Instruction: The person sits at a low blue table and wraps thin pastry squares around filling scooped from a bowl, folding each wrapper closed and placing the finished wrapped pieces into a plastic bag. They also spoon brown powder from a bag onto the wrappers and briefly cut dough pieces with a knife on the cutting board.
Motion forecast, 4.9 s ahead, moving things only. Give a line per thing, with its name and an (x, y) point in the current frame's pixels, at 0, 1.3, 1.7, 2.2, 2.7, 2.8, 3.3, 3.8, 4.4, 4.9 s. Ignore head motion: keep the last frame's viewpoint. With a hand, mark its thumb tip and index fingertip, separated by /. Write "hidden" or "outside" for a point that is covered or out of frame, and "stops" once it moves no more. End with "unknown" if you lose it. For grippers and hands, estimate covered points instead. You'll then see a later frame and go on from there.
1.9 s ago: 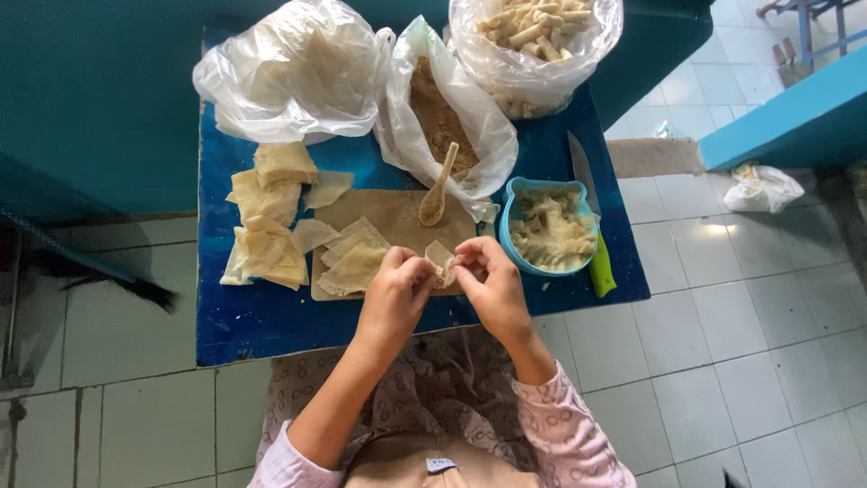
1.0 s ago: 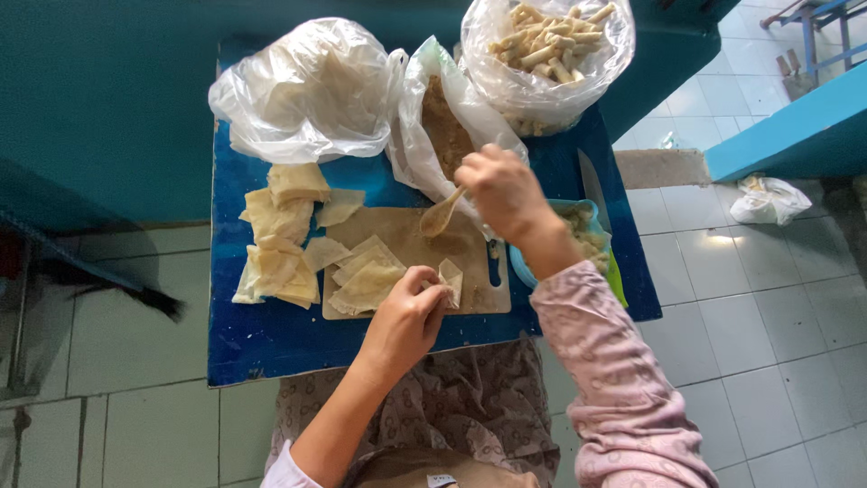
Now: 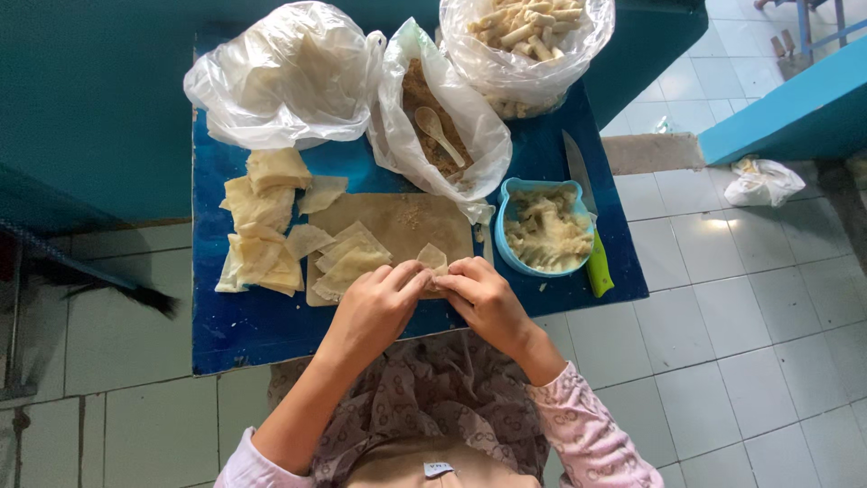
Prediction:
thin pastry wrapper: (432, 264) (430, 259) (432, 262) (428, 257) (430, 266) (430, 266) (431, 262) (430, 269) (430, 255) (410, 285)
left hand: (414, 299)/(427, 271) (420, 277)/(423, 269) (415, 289)/(419, 275) (424, 265)/(410, 260) (409, 294)/(421, 270) (415, 285)/(420, 272) (413, 286)/(421, 269) (411, 292)/(416, 268) (404, 271)/(416, 221) (303, 265)/(288, 215)
right hand: (445, 295)/(439, 280) (439, 274)/(437, 265) (442, 276)/(438, 269) (440, 265)/(443, 242) (441, 275)/(444, 257) (441, 272)/(444, 251) (446, 278)/(441, 271) (437, 285)/(437, 270) (451, 268)/(436, 237) (415, 285)/(418, 282)

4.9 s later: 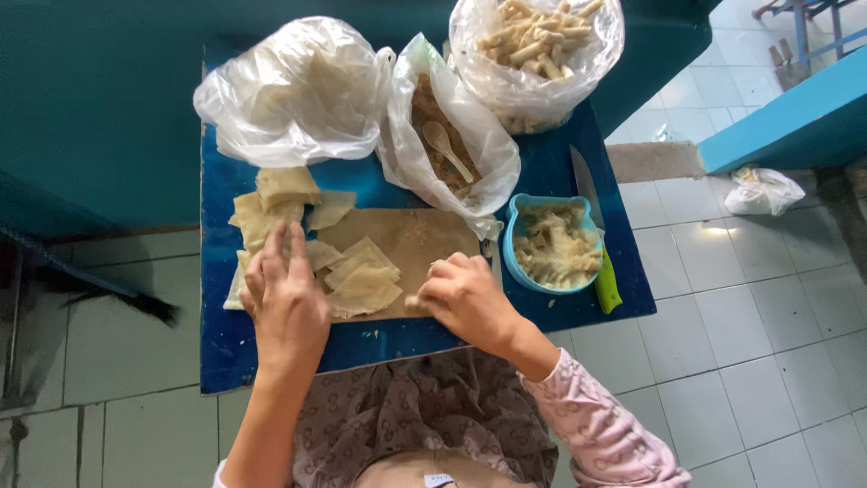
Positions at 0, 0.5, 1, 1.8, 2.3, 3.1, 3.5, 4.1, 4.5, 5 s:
small cream plastic spoon: (446, 148) (446, 148) (446, 148) (445, 147) (441, 142) (466, 198) (460, 286) (457, 180) (440, 144) (440, 144)
thin pastry wrapper: (366, 287) (366, 287) (371, 286) (444, 281) stops
left hand: (309, 280)/(296, 230) (332, 258)/(328, 255) (349, 263)/(340, 260) (420, 286)/(405, 279) (429, 287)/(421, 276) (415, 284)/(406, 267) (414, 288)/(407, 264) (432, 285)/(426, 255) (432, 295)/(431, 284) (435, 296)/(430, 275)
right hand: (422, 300)/(425, 297) (502, 81)/(506, 97) (416, 303)/(412, 298) (458, 172)/(471, 163) (458, 138)/(458, 142) (503, 201)/(499, 204) (498, 304)/(497, 297) (478, 242)/(477, 214) (460, 286)/(468, 284) (449, 281)/(453, 263)

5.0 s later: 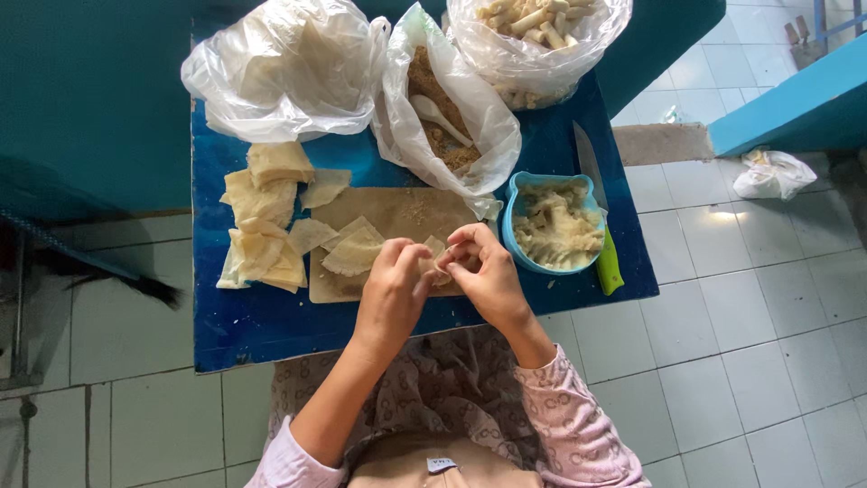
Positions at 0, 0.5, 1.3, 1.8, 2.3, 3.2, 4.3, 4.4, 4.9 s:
left hand: (432, 277)/(427, 255) (424, 286)/(426, 274) (417, 277)/(424, 264) (429, 277)/(420, 272) (431, 284)/(423, 276) (402, 294)/(417, 250) (353, 241)/(355, 203) (326, 221)/(322, 195) (325, 221)/(320, 212)
right hand: (447, 262)/(451, 243) (461, 287)/(449, 269) (441, 271)/(440, 263) (440, 275)/(445, 271) (439, 284)/(444, 275) (435, 274)/(433, 264) (433, 264)/(432, 255) (421, 270)/(428, 268) (536, 9)/(536, 4)

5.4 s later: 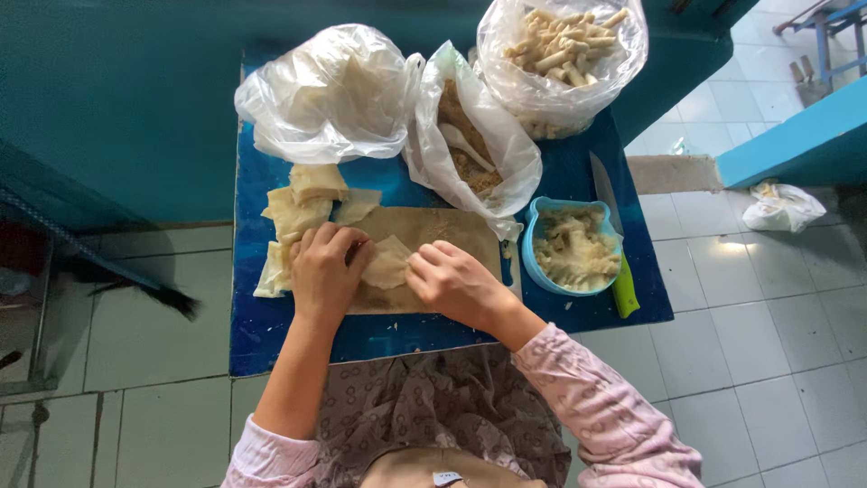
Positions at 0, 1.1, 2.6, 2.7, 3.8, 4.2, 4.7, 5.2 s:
small cream plastic spoon: (463, 144) (453, 146) (490, 161) (482, 165) (493, 168) (482, 263) (458, 287) (491, 209)
thin pastry wrapper: (387, 264) (451, 281) stops
left hand: (371, 246)/(362, 241) (430, 283)/(420, 283) (433, 285)/(424, 278) (434, 286)/(423, 282) (431, 283)/(424, 276) (422, 285)/(415, 282) (426, 281)/(421, 275) (438, 289)/(439, 284)
right hand: (426, 286)/(421, 278) (477, 160)/(475, 157) (512, 163)/(508, 161) (502, 161)/(500, 159) (522, 165)/(515, 165) (519, 257)/(510, 257) (485, 327)/(474, 304) (497, 239)/(498, 214)

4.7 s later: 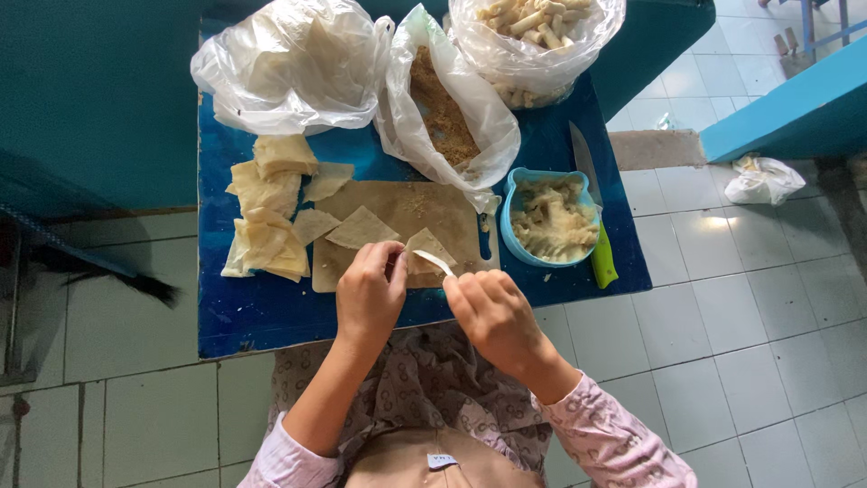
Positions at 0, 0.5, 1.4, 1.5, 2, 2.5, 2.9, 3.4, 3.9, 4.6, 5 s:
small cream plastic spoon: (433, 260) (466, 180) (449, 148) stops
thin pastry wrapper: (425, 253) (430, 254) (425, 251) (422, 249) (426, 250) (431, 247) (426, 246) (423, 265) (420, 268) (421, 254) (393, 289)
left hand: (403, 256)/(398, 250) (415, 263)/(416, 259) (418, 263)/(411, 249) (419, 263)/(410, 239) (411, 279)/(417, 264) (422, 257)/(415, 251) (413, 267)/(414, 256) (418, 271)/(409, 266) (405, 294)/(406, 275) (355, 248)/(365, 202) (353, 237)/(348, 224)
right hand: (463, 300)/(450, 276) (473, 211)/(473, 184) (434, 255)/(439, 242) (433, 258)/(435, 247) (436, 272)/(434, 262) (432, 263)/(434, 258) (427, 265)/(429, 259) (429, 273)/(431, 268) (429, 288)/(427, 275) (434, 261)/(429, 241) (403, 289)/(405, 284)

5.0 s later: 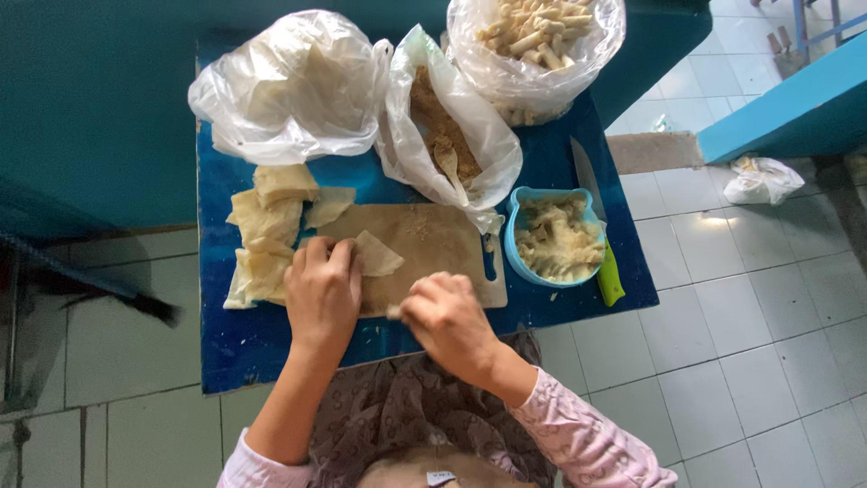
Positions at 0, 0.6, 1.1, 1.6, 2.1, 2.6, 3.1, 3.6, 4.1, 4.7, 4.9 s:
small cream plastic spoon: (451, 169) (451, 169) (451, 169) (448, 165) (462, 149) (472, 150) (483, 157) (440, 272) (431, 274) (435, 274) (457, 232)
thin pastry wrapper: (377, 255) (377, 255) (405, 266) (419, 274) (417, 273) (417, 273) (417, 273) (411, 271) (414, 272) stops
left hand: (355, 259)/(349, 246) (353, 262)/(342, 259) (390, 262)/(385, 247) (401, 274)/(388, 259) (396, 274)/(390, 260) (393, 273)/(388, 259) (390, 274)/(386, 258) (387, 280)/(381, 259) (392, 280)/(384, 257) (396, 277)/(390, 254) (403, 280)/(396, 256)
right hand: (407, 310)/(409, 305) (448, 172)/(453, 176) (427, 258)/(433, 255) (453, 175)/(465, 180) (481, 145)/(479, 144) (500, 145)/(496, 147) (512, 152)/(505, 152) (470, 264)/(466, 263) (457, 278)/(452, 271) (469, 265)/(464, 266) (494, 230)/(483, 232)

